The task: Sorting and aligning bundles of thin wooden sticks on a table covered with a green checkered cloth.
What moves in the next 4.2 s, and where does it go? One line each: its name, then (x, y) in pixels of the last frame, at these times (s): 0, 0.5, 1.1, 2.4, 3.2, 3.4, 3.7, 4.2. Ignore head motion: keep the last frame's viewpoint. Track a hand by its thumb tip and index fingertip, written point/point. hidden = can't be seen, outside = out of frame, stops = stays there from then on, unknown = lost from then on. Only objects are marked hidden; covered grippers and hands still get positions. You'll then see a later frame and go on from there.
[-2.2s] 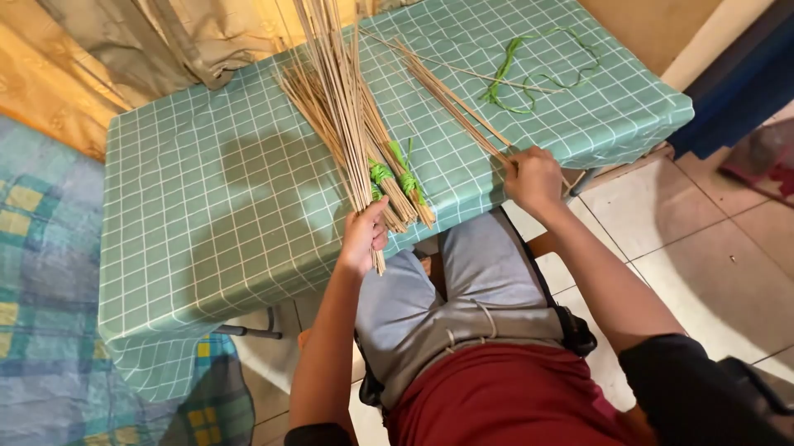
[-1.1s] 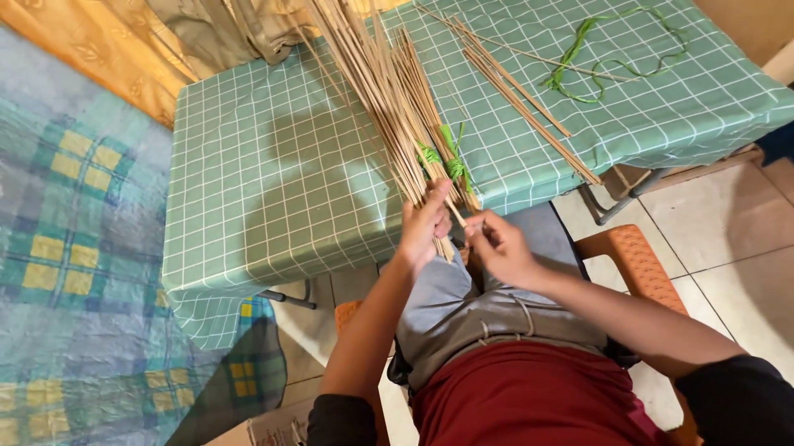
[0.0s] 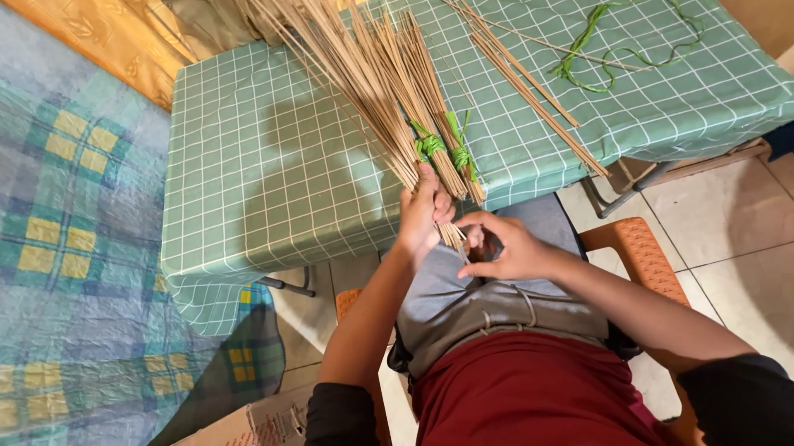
large bundle of thin wooden sticks: (373, 114) (371, 113) (349, 123) (341, 138) (351, 158) (355, 164) (351, 163) (350, 109)
left hand: (422, 164)/(438, 193) (433, 167)/(447, 197) (431, 165)/(439, 187) (406, 159)/(406, 190) (454, 178)/(462, 185) (455, 187)/(470, 190) (459, 185)/(468, 188) (448, 178)/(466, 203)
right hand: (458, 273)/(456, 226) (461, 255)/(466, 222) (466, 242)/(467, 221) (466, 265)/(469, 271) (485, 242)/(489, 228) (486, 237)/(495, 222) (468, 234)/(487, 220) (456, 229)/(461, 226)

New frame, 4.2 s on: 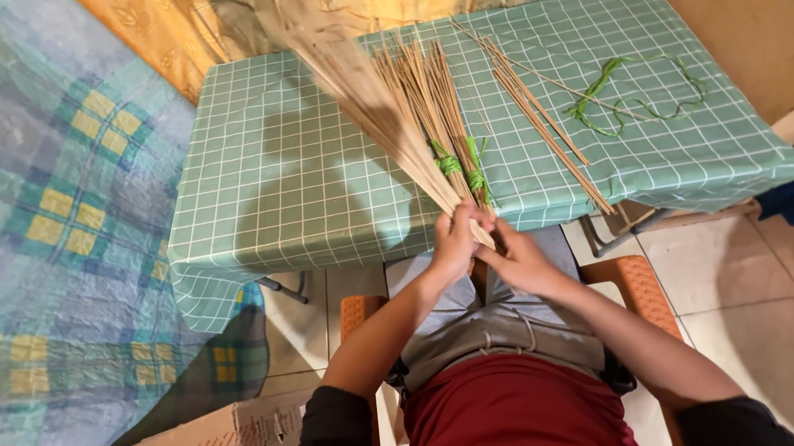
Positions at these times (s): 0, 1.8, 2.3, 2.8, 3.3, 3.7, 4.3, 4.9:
large bundle of thin wooden sticks: (385, 124) (376, 142) (369, 143) (413, 150) (426, 139) (431, 139) (422, 143) (417, 148)
few thin wooden sticks: (553, 142) (553, 142) (553, 142) (553, 142) (550, 137) (549, 105) (435, 156) (428, 170)
left hand: (469, 199)/(483, 224) (418, 179)/(420, 199) (418, 183)/(422, 203) (438, 185)/(438, 203) (447, 190)/(443, 203) (453, 190)/(448, 205) (462, 180)/(454, 205) (445, 168)/(451, 201)

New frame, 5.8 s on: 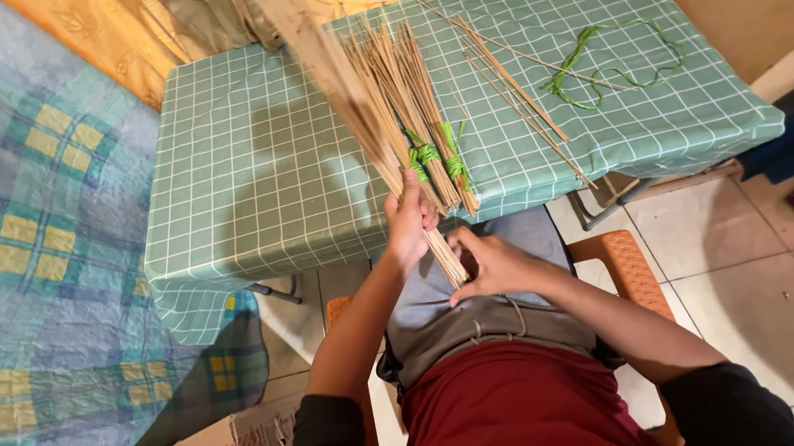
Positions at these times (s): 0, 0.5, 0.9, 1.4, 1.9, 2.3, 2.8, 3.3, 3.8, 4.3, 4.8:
large bundle of thin wooden sticks: (373, 139) (354, 121) (345, 128) (355, 137) (365, 139) (392, 137) (381, 138) (345, 147) (390, 146) (400, 128) (418, 112)
thin wooden stick: (531, 124) (531, 124) (520, 106) (526, 75) (447, 138) (378, 163) (379, 160) hidden hidden hidden hidden
left hand: (407, 168)/(418, 195) (416, 171)/(409, 190) (411, 171)/(402, 190) (413, 171)/(405, 191) (411, 167)/(411, 194) (431, 173)/(428, 195) (425, 169)/(425, 199) (382, 158)/(395, 195) (432, 178)/(427, 193) (460, 193)/(451, 196) (479, 201)/(471, 195)
right hand: (452, 304)/(448, 247) (490, 196)/(492, 189) (555, 151)/(570, 141) (567, 146)/(572, 146) (490, 193)/(490, 195) (449, 250)/(452, 252) (447, 266)/(446, 255) (461, 289)/(453, 246) (460, 296)/(447, 218) (452, 271)/(447, 226) (462, 245)/(465, 193)

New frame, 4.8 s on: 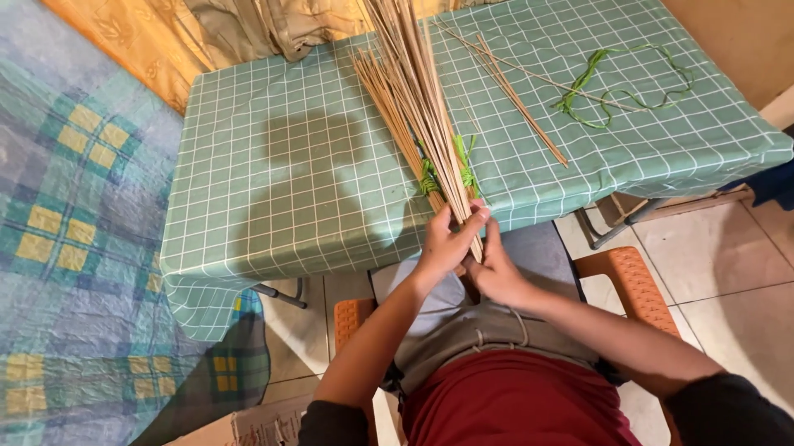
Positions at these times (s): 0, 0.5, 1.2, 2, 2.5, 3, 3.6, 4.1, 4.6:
large bundle of thin wooden sticks: (431, 124) (394, 112) (423, 128) (404, 134) (392, 118) (417, 114) (393, 132) (404, 127) (368, 116)
pair of thin wooden sticks: (522, 105) (522, 105) (522, 110) (511, 115) (556, 83) (405, 159) hidden hidden hidden
left hand: (487, 212)/(478, 205) (437, 178)/(439, 193) (438, 195)/(433, 206) (430, 194)/(423, 207) (428, 184)/(423, 201) (469, 191)/(460, 201) (442, 191)/(445, 199) (468, 203)/(461, 209) (443, 196)/(439, 207)
right hand: (468, 254)/(473, 203) (503, 201)/(501, 182) (555, 171)/(562, 148) (556, 167)/(561, 167) (593, 161)/(588, 162) (476, 246)/(470, 247) (462, 282)/(468, 276) (462, 284)/(460, 268) (622, 113)/(640, 87)

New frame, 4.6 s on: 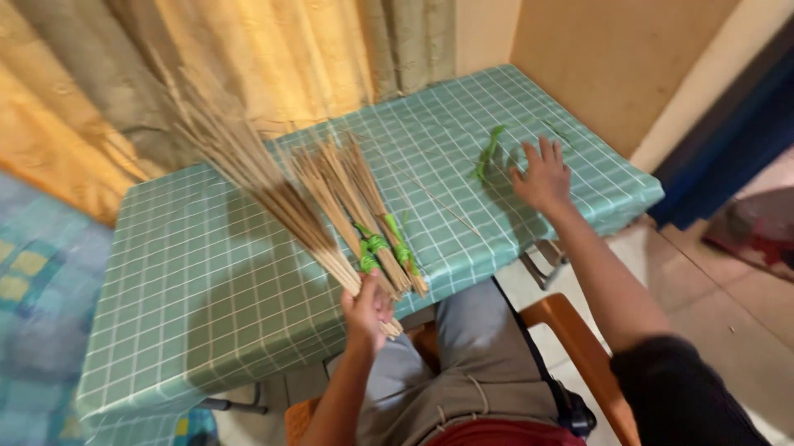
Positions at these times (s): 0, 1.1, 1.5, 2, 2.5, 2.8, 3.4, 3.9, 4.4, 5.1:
large bundle of thin wooden sticks: (288, 211) (286, 216) (277, 219) (282, 215) (295, 215) (267, 223) (378, 204) (417, 201) (328, 214) (306, 218)
green plastic string: (502, 151) (415, 190) (425, 173) (437, 141) (391, 236) (393, 259) (419, 295) (434, 272) (439, 278) (406, 342)
left hand: (373, 272)/(371, 283) (355, 259)/(360, 272) (348, 260)/(334, 271) (355, 264)/(332, 271) (350, 261)/(357, 272) (326, 258)/(336, 267) (403, 278)/(405, 295) (428, 291)/(430, 300) (375, 268)/(383, 279) (385, 273)/(397, 282)
right hand: (511, 174)/(519, 152) (414, 211)/(404, 214) (435, 175)/(437, 179) (475, 136)/(466, 126) (384, 310)/(375, 312) (420, 303)/(414, 309) (410, 250)/(411, 278) (435, 232)/(432, 222) (450, 226)/(447, 202) (398, 336)/(394, 333)

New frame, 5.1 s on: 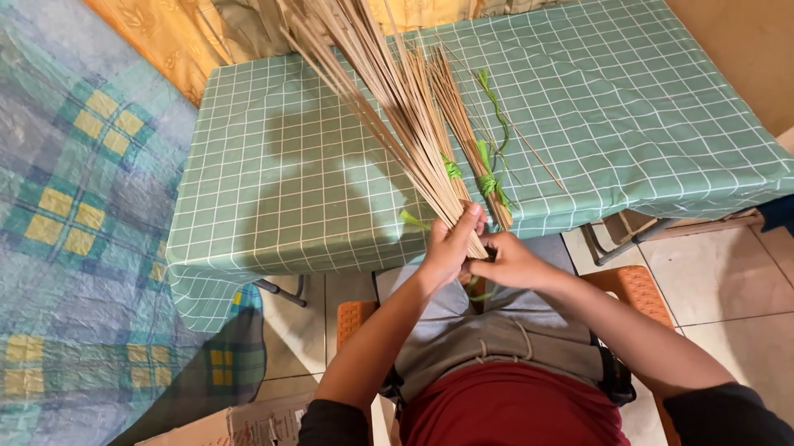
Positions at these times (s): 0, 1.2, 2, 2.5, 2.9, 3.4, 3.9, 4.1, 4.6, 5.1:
large bundle of thin wooden sticks: (404, 130) (333, 201) (358, 208) (301, 195) (366, 194) (317, 218) (344, 190) (363, 197) (318, 202) (341, 209)
green plastic string: (476, 279) (500, 267) (474, 267) (474, 224) (496, 233) (480, 210) (490, 236) (493, 238) (478, 221) (466, 222)
left hand: (474, 206)/(483, 219) (464, 212)/(478, 214) (452, 201)/(470, 203) (443, 213)/(454, 215) (466, 216)/(481, 219) (448, 207)/(461, 206) (467, 217)/(477, 220) (465, 220)/(478, 223) (453, 207)/(464, 211) (439, 204)/(454, 208)
right hand: (468, 272)/(464, 267) (493, 241)/(484, 223) (477, 226)/(477, 227) (498, 220)/(491, 220) (520, 206)/(510, 202) (483, 238)/(477, 233) (502, 230)/(496, 225) (508, 227)/(496, 224) (492, 244)/(489, 246) (480, 264)/(461, 249)

